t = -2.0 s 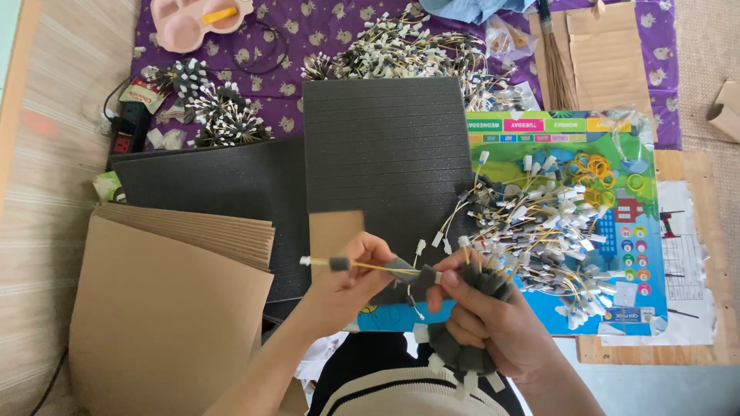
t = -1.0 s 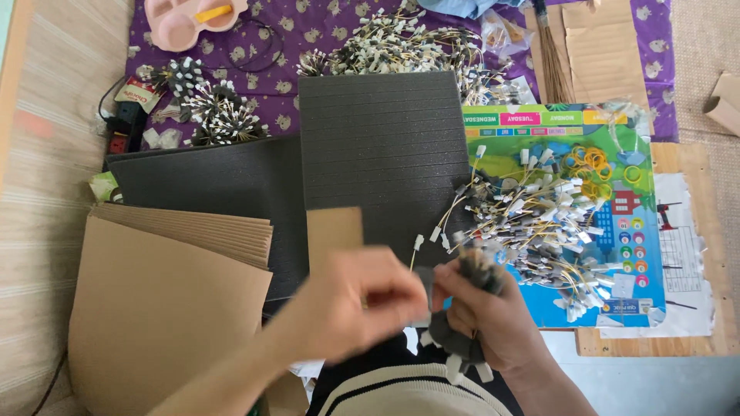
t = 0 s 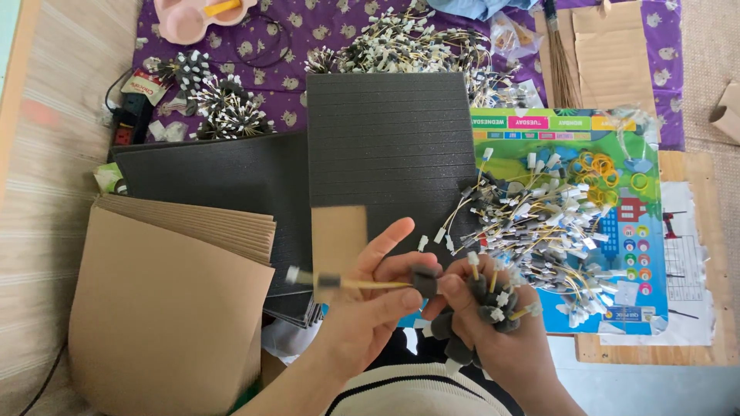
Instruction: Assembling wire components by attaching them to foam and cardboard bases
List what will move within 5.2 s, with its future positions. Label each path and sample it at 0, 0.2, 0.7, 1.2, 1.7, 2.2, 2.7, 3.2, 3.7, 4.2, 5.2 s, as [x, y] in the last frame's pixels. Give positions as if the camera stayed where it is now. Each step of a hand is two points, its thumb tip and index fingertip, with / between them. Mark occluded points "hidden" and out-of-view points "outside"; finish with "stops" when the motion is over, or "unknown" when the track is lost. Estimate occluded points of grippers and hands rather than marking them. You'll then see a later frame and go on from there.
bundle of foam-wrapped wires: [481, 310] [476, 310] [467, 308] [469, 283] [419, 273] [418, 280] [425, 301] [418, 283] [420, 275] [425, 289] [431, 299]
yellow wire with white connectors: [370, 283] [364, 296] [425, 325] hidden hidden hidden hidden hidden hidden hidden hidden
yellow wire with white connectors: [420, 275] [420, 275] [420, 275] [407, 285] [354, 253] [351, 257] [342, 285] [328, 265] [308, 179] [314, 199] [349, 262]
dark gray foam strip: hidden hidden hidden [342, 203] [342, 203] [335, 198] [331, 220] [323, 258] [342, 242] [357, 260] [368, 264]
left hand: [415, 295]/[406, 227] [426, 304]/[417, 245] [445, 320]/[432, 309] [425, 267]/[420, 262] [360, 206]/[355, 199] [363, 208]/[358, 196] [254, 183]/[246, 172] [357, 257]/[358, 266] [373, 235]/[379, 249] [385, 250]/[384, 266] [388, 259]/[384, 248]
right hand: [447, 281]/[449, 292] [447, 275]/[443, 288] [422, 292]/[409, 295] [450, 262]/[447, 252] [392, 255]/[394, 261] [391, 262]/[390, 267] [397, 284]/[383, 269] [396, 264]/[387, 256] [397, 247]/[396, 246] [397, 258]/[398, 258] [398, 281]/[400, 280]

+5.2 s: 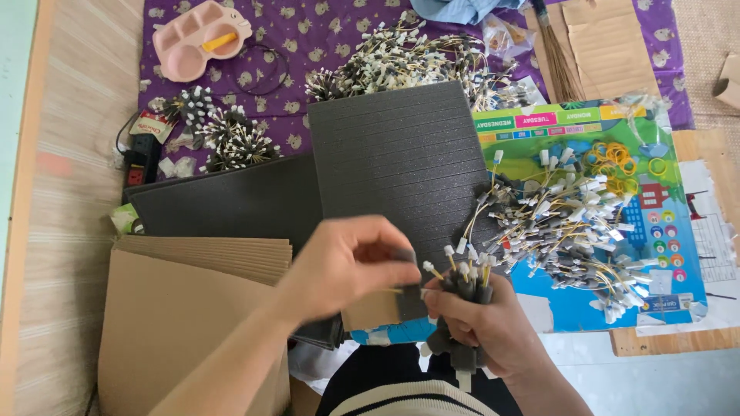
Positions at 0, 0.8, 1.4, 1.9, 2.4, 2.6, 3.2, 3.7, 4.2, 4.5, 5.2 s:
bundle of foam-wrapped wires: [465, 312] [471, 318] [474, 315] [480, 306] [527, 317] [545, 302] [466, 299] [447, 295] [447, 299] [447, 297] [445, 293]
yellow wire with white connectors: [391, 290] [368, 273] [365, 284] [374, 289] hidden hidden hidden hidden hidden hidden hidden
yellow wire with white connectors: [479, 208] [479, 208] [479, 208] [479, 208] [479, 208] [482, 213] [433, 242] [414, 240] [418, 238] [417, 237] [429, 212]
dark gray foam strip: [408, 289] [422, 279] [418, 281] [428, 313] hidden hidden hidden hidden hidden hidden hidden
dark gray foam strip: hidden hidden hidden hidden hidden hidden hidden [351, 213] [351, 213] [361, 214] [393, 270]
left hand: [419, 277]/[413, 266] [416, 303]/[415, 240] [414, 288]/[415, 245] [436, 317]/[428, 309] [477, 219]/[464, 230] [471, 216]/[463, 225] [374, 216]/[369, 215] [341, 176]/[341, 170] [291, 166]/[286, 164] [378, 213]/[372, 205] [404, 266]/[398, 256]
right hand: [428, 296]/[430, 294] [434, 298]/[451, 291] [441, 286]/[441, 287] [453, 271]/[450, 302] [509, 278]/[501, 276] [533, 259]/[513, 253] [440, 280]/[433, 290] [423, 279]/[410, 274] [426, 277]/[410, 274] [425, 276]/[412, 274] [423, 268]/[409, 262]

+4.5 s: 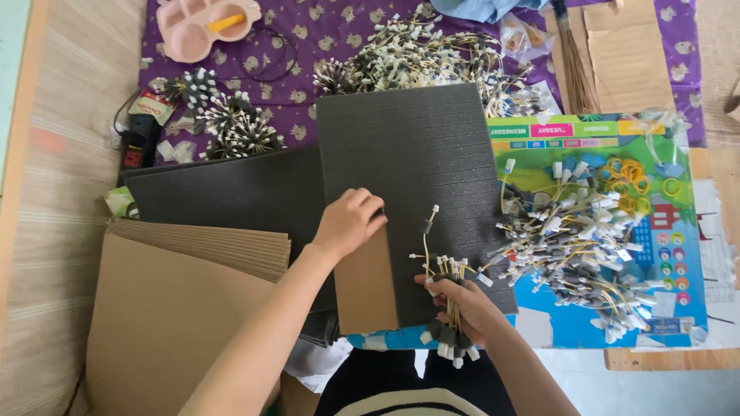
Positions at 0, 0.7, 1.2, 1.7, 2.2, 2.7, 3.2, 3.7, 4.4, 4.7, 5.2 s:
bundle of foam-wrapped wires: [451, 307] [453, 307] [486, 314] [487, 319] [481, 333] [492, 344] [492, 351] [492, 344] [490, 342] [488, 337] [495, 346]
yellow wire with white connectors: [425, 245] [445, 223] [419, 259] [413, 260] [407, 270] [399, 302] [389, 312] [409, 314] [442, 308] [429, 295] [409, 274]
dark gray foam strip: [368, 215] [401, 281] [408, 320] [423, 307] [421, 319] [428, 289] [426, 299] [428, 278] [429, 285] [453, 308] [449, 300]
left hand: [384, 216]/[379, 207] [413, 278]/[408, 266] [425, 318]/[418, 314] [445, 284]/[435, 294] [437, 275]/[442, 289] [407, 255]/[434, 258] [418, 272]/[421, 268] [414, 255]/[420, 254] [430, 255]/[424, 267] [456, 308]/[456, 313] [444, 323]/[449, 315]
right hand: [430, 284]/[416, 281] [432, 280]/[416, 272] [453, 289]/[457, 283] [460, 291]/[461, 282] [438, 314]/[441, 300] [463, 325]/[458, 307] [452, 338]/[465, 329] [468, 315]/[471, 301] [464, 307]/[451, 296] [463, 298]/[460, 293] [482, 307]/[479, 296]

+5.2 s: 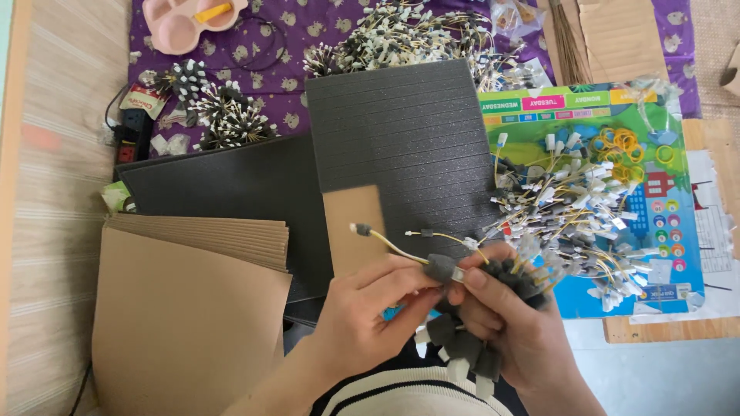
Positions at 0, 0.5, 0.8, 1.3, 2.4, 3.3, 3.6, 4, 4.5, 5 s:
bundle of foam-wrapped wires: [488, 314] [487, 310] [486, 321] [484, 323] [464, 308] [450, 288] [449, 288] [506, 268] [499, 281] [494, 290]
yellow wire with white connectors: [402, 251] [405, 252] [389, 280] [374, 283] [429, 328] hidden hidden hidden hidden hidden
yellow wire with white connectors: [445, 236] [445, 236] [445, 236] [445, 236] [445, 236] [445, 236] [445, 236] [445, 236] [451, 227] [430, 269]
dark gray foam strip: [441, 270] [429, 275] [435, 284] [427, 298] [415, 364] hidden hidden hidden hidden hidden
dark gray foam strip: hidden hidden hidden hidden [348, 184] [355, 181] [323, 167] [329, 217] [363, 374] [335, 340]
left hand: [435, 291]/[439, 282] [418, 307]/[422, 308] [434, 300]/[442, 260] [418, 276]/[428, 257] [450, 345]/[431, 371] [369, 185]/[371, 174] [306, 149]/[301, 131] [324, 216]/[324, 215] [367, 364]/[374, 367] [342, 313]/[354, 321]
right hand: [474, 277]/[471, 267] [464, 274]/[464, 263] [467, 290]/[463, 284] [451, 303]/[453, 300] [430, 289]/[428, 296] [431, 275]/[445, 265] [430, 275]/[451, 259] [489, 272]/[497, 267] [471, 264]/[494, 284] [470, 263]/[458, 253]

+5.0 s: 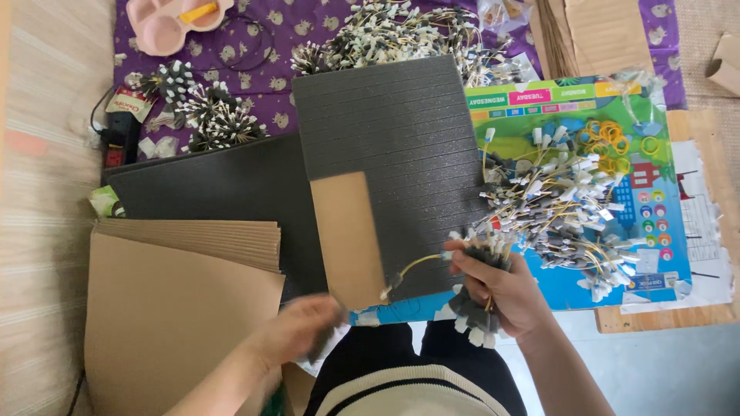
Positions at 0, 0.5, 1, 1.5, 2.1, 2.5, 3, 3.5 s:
bundle of foam-wrapped wires: [482, 283] [460, 297] [455, 303] [470, 323] [473, 320] [482, 311] [480, 317] [472, 314]
yellow wire with white connectors: [414, 263] [376, 238] [382, 248] [360, 304] [380, 298] [387, 250] [376, 252] [361, 273]
dark gray foam strip: [324, 337] [391, 284] [392, 288] [409, 289] [416, 276] [429, 282] [422, 266] [418, 276]
left hand: [332, 311]/[344, 318] [410, 258]/[394, 273] [409, 253]/[411, 262] [398, 264]/[410, 263] [405, 263]/[413, 253] [405, 310]/[422, 313] [420, 299]/[406, 216] [424, 301]/[402, 224]
right hand: [458, 257]/[446, 247] [435, 267]/[436, 257] [410, 288]/[414, 276] [442, 307]/[441, 293] [438, 299]/[440, 292] [457, 273]/[456, 276] [443, 299]/[468, 281] [446, 282]/[444, 276]

